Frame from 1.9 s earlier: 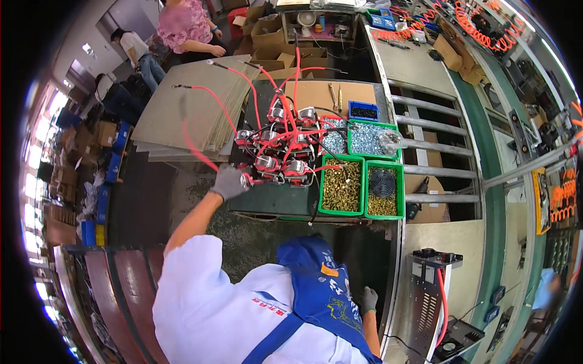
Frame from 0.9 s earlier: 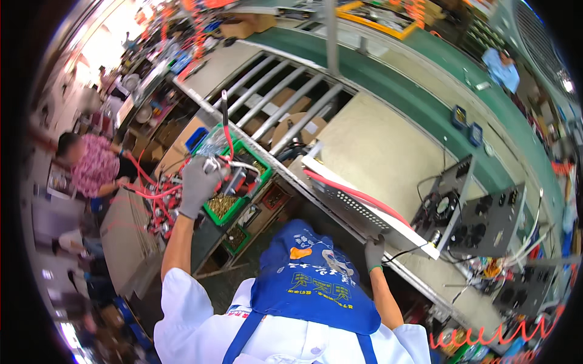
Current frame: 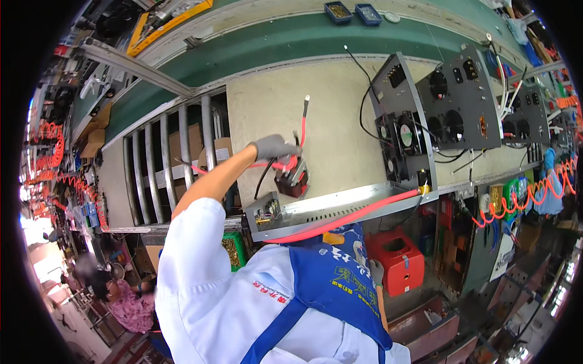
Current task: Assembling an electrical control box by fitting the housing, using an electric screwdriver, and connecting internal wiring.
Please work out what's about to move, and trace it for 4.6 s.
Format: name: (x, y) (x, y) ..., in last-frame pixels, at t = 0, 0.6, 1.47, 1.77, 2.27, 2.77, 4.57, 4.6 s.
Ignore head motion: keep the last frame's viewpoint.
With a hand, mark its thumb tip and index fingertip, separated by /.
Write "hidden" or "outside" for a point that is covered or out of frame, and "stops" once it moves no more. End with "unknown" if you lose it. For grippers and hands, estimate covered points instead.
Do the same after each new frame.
copper coil inductor with red and black cables: (291, 177) (295, 160) stops
silver pneumatic screwdriver: hidden hidden hidden (459, 194) hidden hidden (333, 262) (332, 263)
left hand: (297, 152)/(282, 159) (282, 90)/(284, 103) (221, 220)/(225, 219) (281, 264)/(285, 267) (270, 281)/(270, 282) (244, 276)/(233, 271) (284, 247)/(289, 244) (290, 245)/(296, 243)
right hand: (371, 260)/(372, 259) (365, 261)/(365, 261) (452, 203)/(455, 197) (448, 188)/(453, 184) (432, 193)/(436, 186) (416, 209)/(421, 200) (341, 280)/(346, 269) (340, 281)/(346, 271)

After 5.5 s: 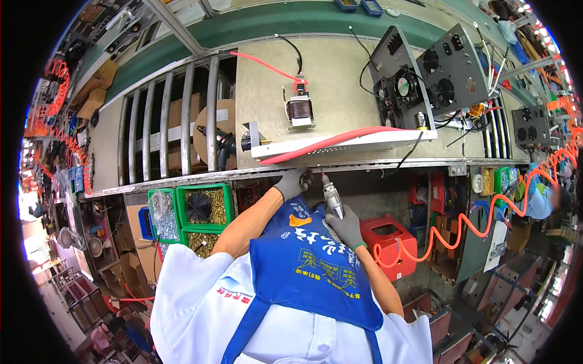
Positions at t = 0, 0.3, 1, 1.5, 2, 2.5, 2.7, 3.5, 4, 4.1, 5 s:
copper coil inductor with red and black cables: (300, 109) (300, 109) (300, 109) (300, 109) (305, 115) (309, 121) (311, 126) (311, 121) (311, 120) stops
silver pneumatic screwdriver: (332, 197) (334, 193) (324, 187) (325, 188) (326, 196) (326, 202) (326, 205) (325, 200) (323, 188) (323, 186) (324, 223)
left hand: (306, 167)/(311, 172) (298, 159)/(298, 158) (254, 152)/(265, 150) (275, 98)/(277, 102) (299, 115)/(303, 112) (306, 122)/(308, 124) (308, 127)/(311, 130) (309, 126)/(311, 130) (307, 121)/(312, 125) (306, 117)/(311, 123) (297, 154)/(280, 147)
right hand: (329, 217)/(336, 212) (328, 209)/(337, 207) (319, 202)/(327, 200) (318, 203)/(326, 200) (318, 204)/(326, 202) (318, 205)/(326, 205) (317, 205)/(325, 206) (316, 201)/(322, 204) (313, 197)/(322, 200) (313, 197)/(321, 199) (315, 237)/(323, 239)

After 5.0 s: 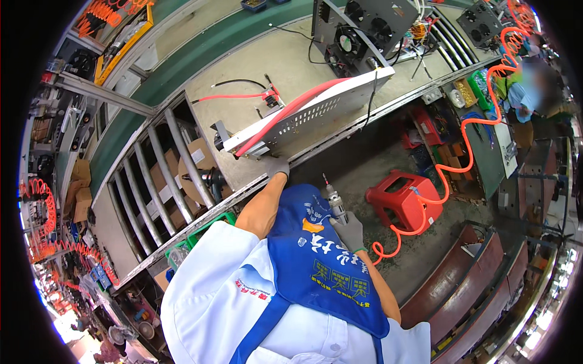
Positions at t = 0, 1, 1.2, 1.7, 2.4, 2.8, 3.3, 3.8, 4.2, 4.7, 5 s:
silver pneumatic screwdriver: (335, 204) (303, 182) (303, 184) (302, 185) (300, 181) (300, 184) (303, 194) (304, 197) (304, 188) (304, 185) (304, 189)
left hand: (282, 154)/(264, 156) (278, 154)/(283, 160) (279, 156)/(284, 157) (279, 157)/(285, 160) (258, 169)/(261, 174) (258, 122)/(262, 129) (278, 119)/(283, 129) (278, 118)/(275, 133) (270, 122)/(270, 133) (248, 172)/(251, 174) (276, 158)/(283, 162)
right hand: (332, 220)/(341, 219) (303, 201)/(313, 198) (303, 203)/(314, 196) (303, 204)/(315, 198) (296, 196)/(306, 192) (294, 197)/(303, 195) (294, 200)/(304, 200) (295, 200)/(304, 199) (296, 198)/(306, 195) (301, 200)/(310, 196) (305, 207)/(314, 199)

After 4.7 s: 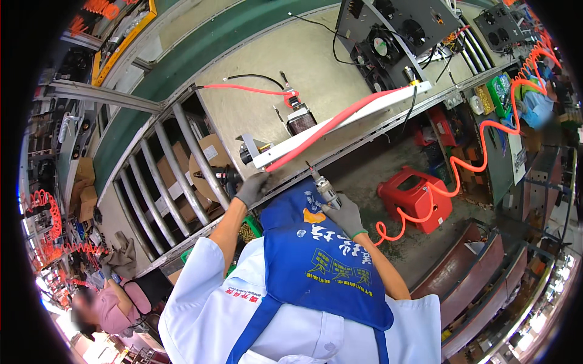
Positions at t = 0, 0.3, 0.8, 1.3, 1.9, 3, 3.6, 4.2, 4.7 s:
copper coil inductor with red and black cables: (301, 121) (301, 121) (301, 121) (301, 121) (306, 119) (317, 109) stops
silver pneumatic screwdriver: (327, 191) (327, 196) (323, 189) (317, 186) (316, 187) (320, 185) (338, 186) (337, 176) (336, 175)
left hand: (265, 173)/(269, 175) (298, 163)/(305, 166) (301, 168)/(306, 174) (249, 135)/(253, 135) (284, 121)/(288, 125) (279, 172)/(279, 170) (314, 151)/(318, 156) (315, 144)/(321, 145) (317, 147)/(322, 148)
right hand: (324, 207)/(332, 202) (328, 214)/(336, 205) (323, 206)/(332, 201) (314, 198)/(324, 195) (313, 198)/(322, 195) (318, 199)/(325, 194) (335, 202)/(342, 199) (334, 189)/(343, 188) (334, 187)/(342, 187)

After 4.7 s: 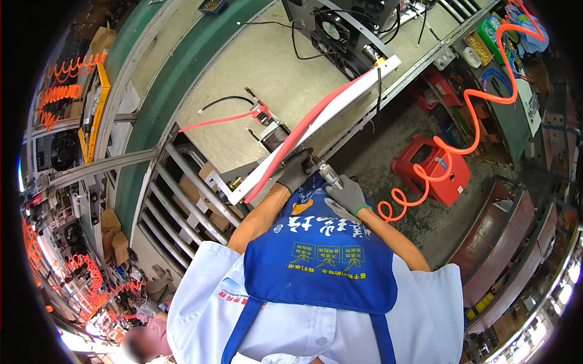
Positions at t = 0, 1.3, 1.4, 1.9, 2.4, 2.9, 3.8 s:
silver pneumatic screwdriver: (330, 176) (324, 174) (324, 174) (325, 175) (324, 173) (321, 172) (306, 186)
left hand: (306, 151)/(311, 150) (303, 151)/(308, 151) (304, 150)/(308, 151) (306, 151)/(309, 155) (306, 148)/(311, 151) (303, 146)/(308, 147) (283, 163)/(289, 162)
right hand: (330, 189)/(339, 186) (325, 191)/(333, 186) (324, 191)/(332, 185) (323, 192)/(333, 183) (323, 190)/(332, 182) (320, 186)/(329, 183) (305, 202)/(315, 194)

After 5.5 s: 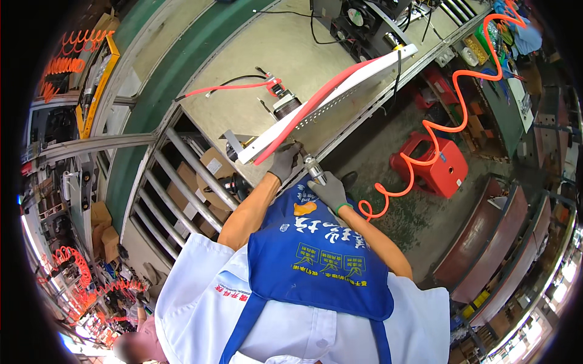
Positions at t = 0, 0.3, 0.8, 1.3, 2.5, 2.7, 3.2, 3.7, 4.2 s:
silver pneumatic screwdriver: (313, 169) (314, 170) (312, 170) (306, 169) (441, 87) (436, 73) (440, 66) (443, 72) (443, 72)
left hand: (299, 145)/(301, 151) (300, 144)/(301, 151) (298, 145)/(300, 151) (251, 162)/(254, 160) (273, 193)/(279, 190) (306, 187)/(314, 184) (345, 132)/(347, 136) (354, 134)/(351, 136) (434, 92)/(425, 97)
right hand: (312, 185)/(321, 179) (311, 185)/(321, 179) (310, 184)/(318, 181) (308, 183)/(317, 180) (434, 85)/(437, 89) (433, 73)/(434, 73) (438, 67)/(437, 65) (476, 86)/(476, 89) (482, 83)/(479, 84)

